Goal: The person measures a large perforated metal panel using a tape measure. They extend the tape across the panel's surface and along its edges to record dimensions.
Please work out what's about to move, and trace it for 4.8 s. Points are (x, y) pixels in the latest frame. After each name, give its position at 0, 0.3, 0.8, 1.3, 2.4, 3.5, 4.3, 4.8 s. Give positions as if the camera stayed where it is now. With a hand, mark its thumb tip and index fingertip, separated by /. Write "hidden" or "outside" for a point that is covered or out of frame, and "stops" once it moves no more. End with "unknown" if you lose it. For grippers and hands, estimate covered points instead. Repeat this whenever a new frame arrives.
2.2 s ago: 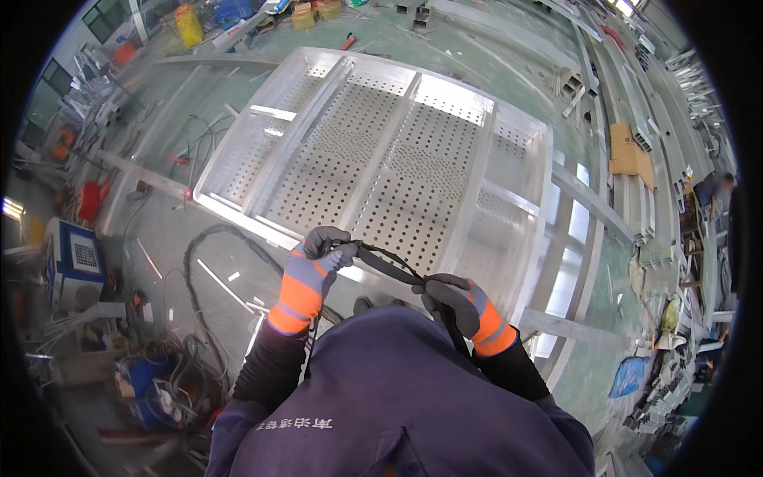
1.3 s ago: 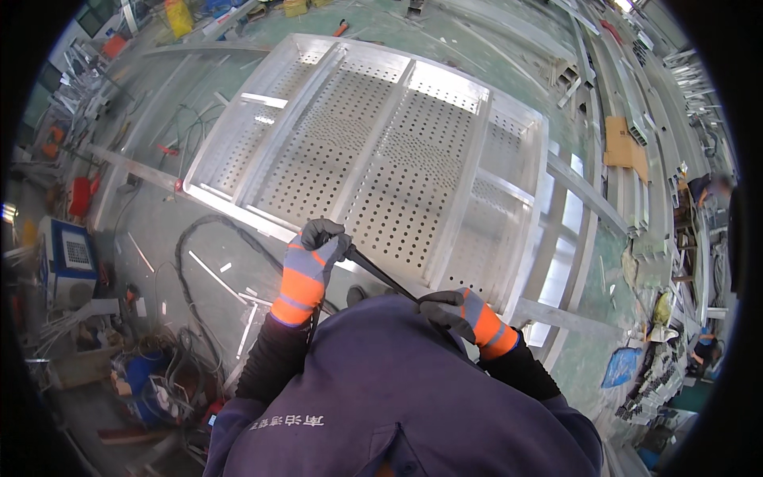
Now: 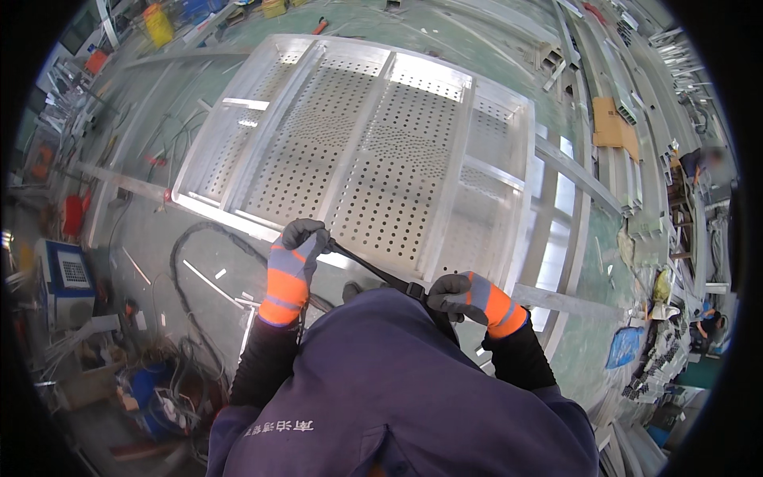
black webbing strap with buckle: (384, 275) (390, 282) (414, 298) (414, 305) (419, 292) (413, 291) (409, 288) (409, 285)
left hand: (322, 235)/(320, 229) (330, 240)/(333, 235) (403, 326)/(421, 280) (404, 320)/(411, 295) (406, 306)/(416, 286) (402, 293)/(404, 280) (394, 293)/(397, 272) (399, 296)/(396, 272)
right hand: (436, 305)/(432, 304) (433, 301)/(430, 302) (430, 303)/(423, 302) (422, 304)/(420, 290) (436, 306)/(427, 296) (419, 293)/(418, 303) (423, 286)/(418, 303) (424, 282)/(421, 304)

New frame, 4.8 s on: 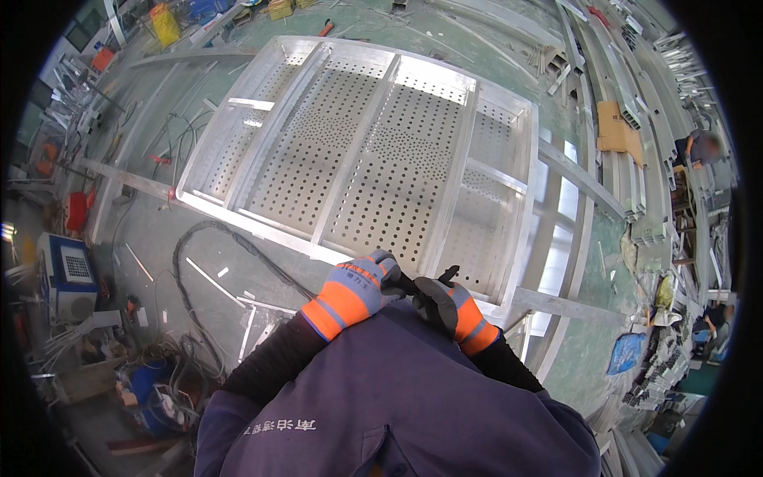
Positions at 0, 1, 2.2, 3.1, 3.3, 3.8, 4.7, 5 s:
black webbing strap with buckle: (408, 285) (411, 297) (422, 284) (378, 309) (372, 308) (385, 304) (374, 297) (365, 285)
left hand: (398, 295)/(395, 271) (383, 287)/(386, 280) (409, 300)/(412, 272) (364, 314)/(350, 299) (360, 311)/(351, 299) (363, 308)/(354, 297) (358, 305)/(359, 292) (347, 303)/(334, 271)
right hand: (422, 282)/(419, 304) (439, 324)/(435, 321) (432, 308)/(432, 287) (382, 298)/(392, 296) (376, 308)/(386, 306) (402, 326)/(419, 311) (359, 274)/(364, 291) (340, 259)/(343, 272)

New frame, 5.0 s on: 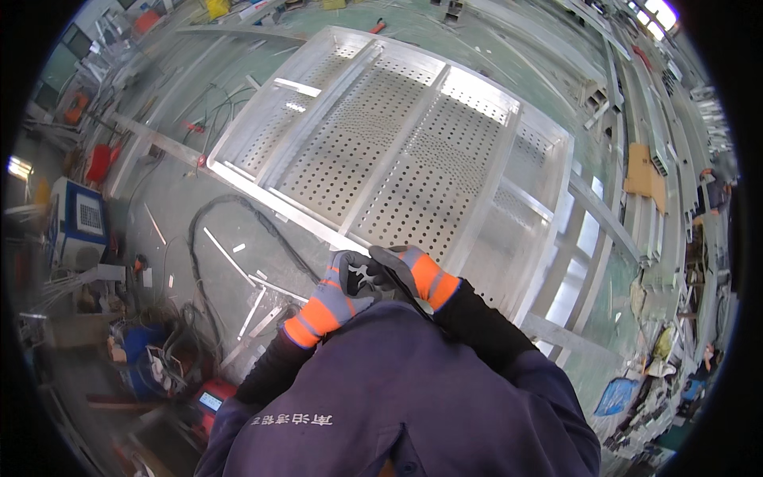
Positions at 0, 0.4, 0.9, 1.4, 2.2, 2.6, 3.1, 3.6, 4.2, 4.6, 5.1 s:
black webbing strap with buckle: (393, 281) (374, 289) (376, 292) (385, 294) (381, 293) (383, 299) (383, 306) (370, 302) (353, 327) (355, 312) (367, 315)
left hand: (374, 295)/(367, 262) (363, 301)/(366, 273) (375, 312)/(381, 273) (375, 313)/(387, 277) (371, 278)/(377, 281) (382, 286)/(383, 264) (385, 296)/(393, 257) (375, 274)/(379, 256) (321, 362)/(314, 331) (303, 280)/(311, 278) (335, 295)/(343, 285)
right hand: (373, 252)/(372, 265) (393, 294)/(377, 278) (396, 301)/(383, 281) (403, 302)/(386, 282) (394, 308)/(390, 286) (394, 314)/(387, 290) (394, 317)/(388, 295) (374, 315)/(374, 289) (390, 305)/(382, 287) (385, 321)/(373, 300) (407, 311)/(398, 285)

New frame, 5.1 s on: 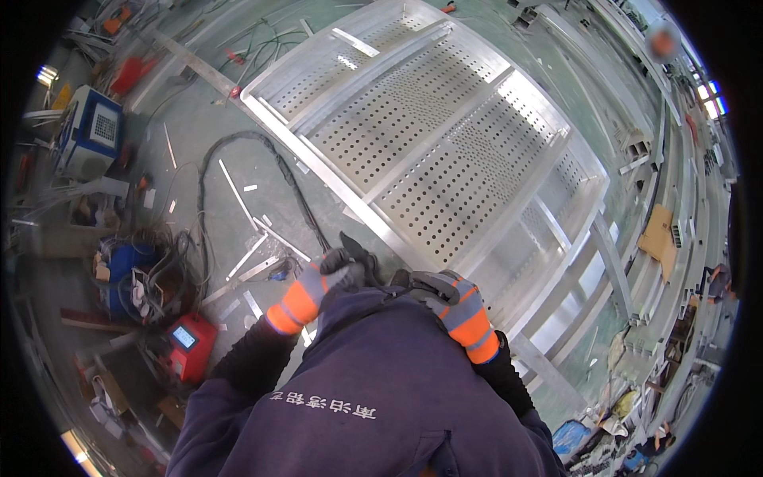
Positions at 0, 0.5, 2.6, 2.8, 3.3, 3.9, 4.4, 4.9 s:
black webbing strap with buckle: (384, 298) (392, 289) (370, 272) (392, 280) (424, 276) (416, 273) stops
left hand: (358, 270)/(367, 260) (375, 290)/(380, 291) (316, 309)/(321, 298) (330, 285)/(339, 281) (387, 281)/(401, 262) (395, 292)/(401, 268) (396, 285)/(403, 273) (395, 288)/(397, 278)
right hand: (423, 304)/(421, 275) (409, 303)/(412, 276) (395, 287)/(398, 274) (409, 297)/(410, 279) (439, 285)/(425, 283) (426, 272)/(414, 268) (417, 279)/(407, 273) (414, 255)/(410, 264)

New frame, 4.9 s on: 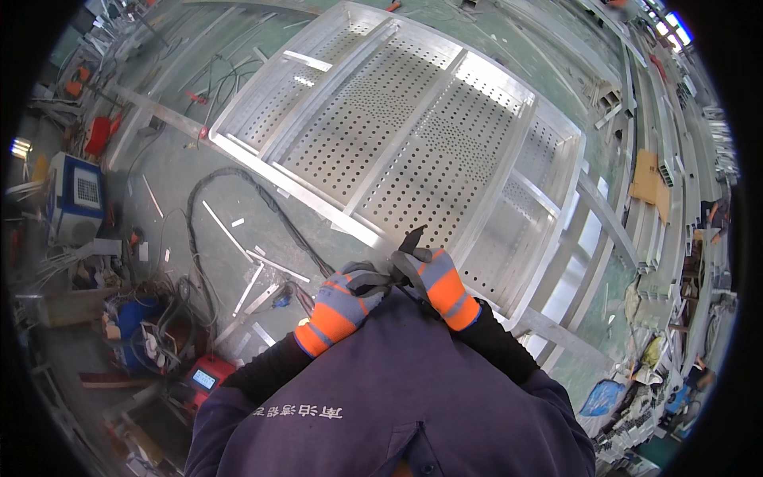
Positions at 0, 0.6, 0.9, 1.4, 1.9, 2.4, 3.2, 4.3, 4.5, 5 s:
left hand: (384, 292)/(384, 282) (382, 290)/(381, 282) (385, 293)/(383, 286) (385, 287)/(380, 286) (386, 288)/(380, 288) (386, 289)/(384, 285) (382, 291)/(384, 282) (394, 270)/(389, 275) (391, 268)/(386, 270) (391, 281)/(389, 264)
right hand: (395, 257)/(395, 265) (408, 302)/(416, 284) (405, 301)/(417, 278) (409, 299)/(414, 286) (411, 307)/(421, 288) (421, 305)/(425, 291) (407, 304)/(410, 289) (407, 284)/(410, 277) (404, 280)/(402, 273) (400, 288)/(392, 269)

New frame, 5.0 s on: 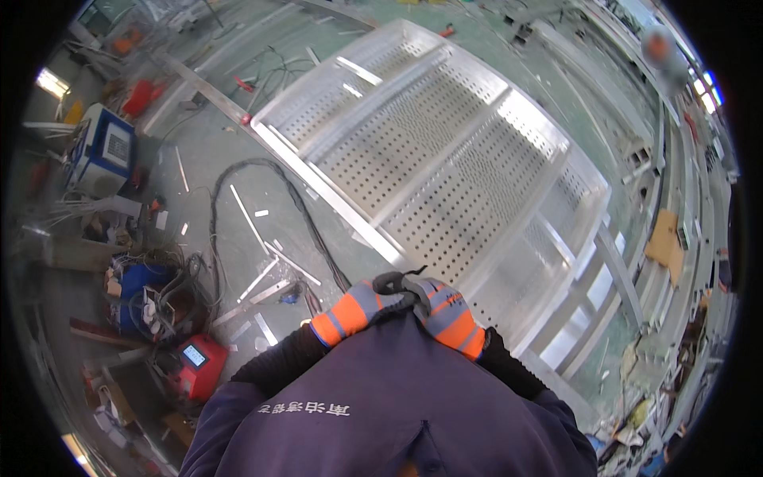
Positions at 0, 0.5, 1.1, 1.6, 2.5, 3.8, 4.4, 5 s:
black webbing strap with buckle: (405, 286) (394, 288) (397, 290) (391, 297) (394, 299) (403, 289) (397, 300) (381, 312)
left hand: (408, 294)/(407, 279) (398, 298)/(404, 289) (384, 304)/(389, 294) (387, 308)/(390, 293) (386, 313)/(393, 290) (399, 291)/(405, 284) (372, 314)/(375, 307) (343, 322)/(348, 323)
right hand: (414, 304)/(409, 284) (425, 294)/(426, 281) (415, 296)/(415, 279) (407, 300)/(405, 289) (403, 302)/(414, 283) (409, 292)/(423, 284) (414, 301)/(428, 291) (418, 299)/(427, 293)

